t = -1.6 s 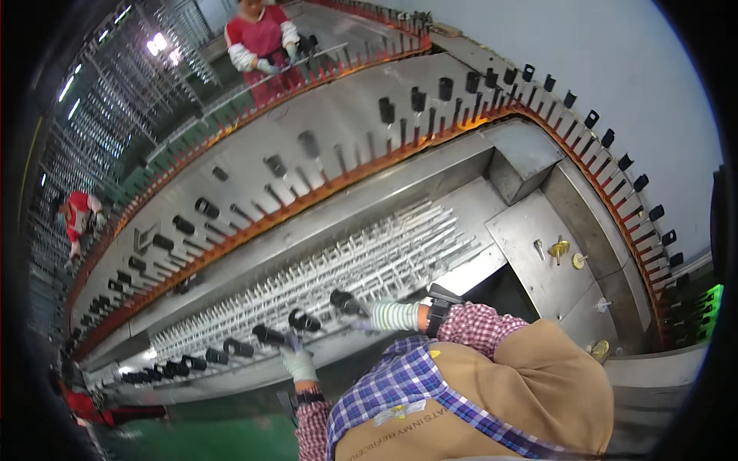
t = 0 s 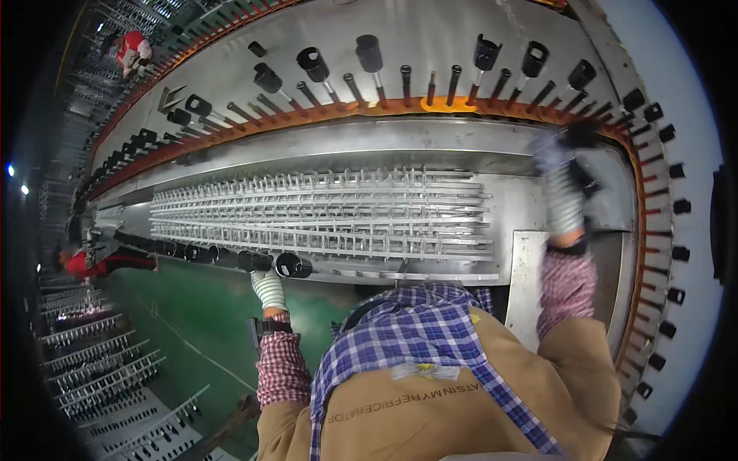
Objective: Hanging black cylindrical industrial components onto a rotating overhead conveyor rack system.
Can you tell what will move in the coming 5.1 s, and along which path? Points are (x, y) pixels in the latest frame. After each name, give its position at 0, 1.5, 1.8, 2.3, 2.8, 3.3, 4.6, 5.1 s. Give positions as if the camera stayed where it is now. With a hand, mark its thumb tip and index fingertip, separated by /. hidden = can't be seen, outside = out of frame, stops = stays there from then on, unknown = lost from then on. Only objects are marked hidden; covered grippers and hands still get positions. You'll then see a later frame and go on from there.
metal peg rack with black cylinders: (270, 273) (226, 242) (219, 287) (196, 338) (138, 392) (128, 422) hidden hidden
empty metal peg rack: hidden hidden hidden hidden hidden hidden (181, 199) (213, 197)
left hand: (270, 261)/(268, 256) (189, 245)/(210, 231) (204, 279)/(204, 278) (215, 344)/(212, 339) (210, 385)/(208, 380) (235, 390)/(236, 382) (145, 211)/(146, 209) (167, 192)/(168, 188)
right hand: (551, 163)/(538, 159) (478, 276)/(483, 267) (447, 216)/(467, 192) (189, 360)/(188, 359) (141, 396)/(140, 392) (123, 433)/(124, 431) (176, 223)/(182, 223) (188, 219)/(194, 218)

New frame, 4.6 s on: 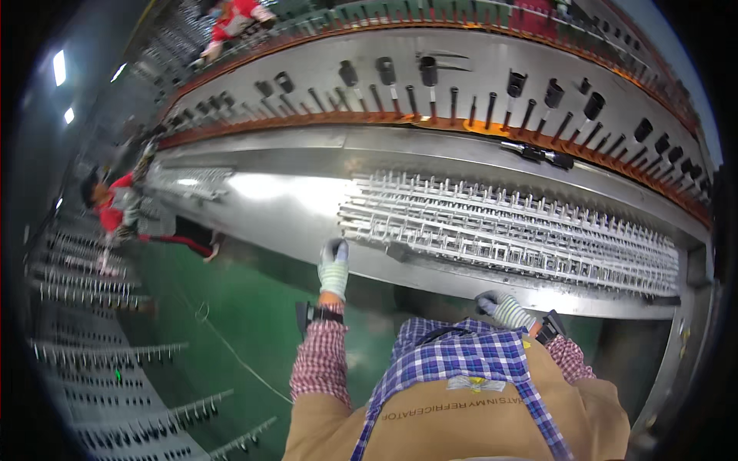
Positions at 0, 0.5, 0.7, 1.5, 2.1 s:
empty metal peg rack: (507, 260) (502, 260) (528, 270) (578, 291) (533, 293)
left hand: (347, 247)/(345, 243) (359, 216)/(360, 210) (340, 202)/(342, 196) (316, 279)/(312, 269) (337, 271)/(339, 269)
right hand: (483, 300)/(481, 298) (480, 290)/(480, 290) (537, 277)/(530, 272) (593, 296)/(590, 284) (598, 294)/(592, 287)

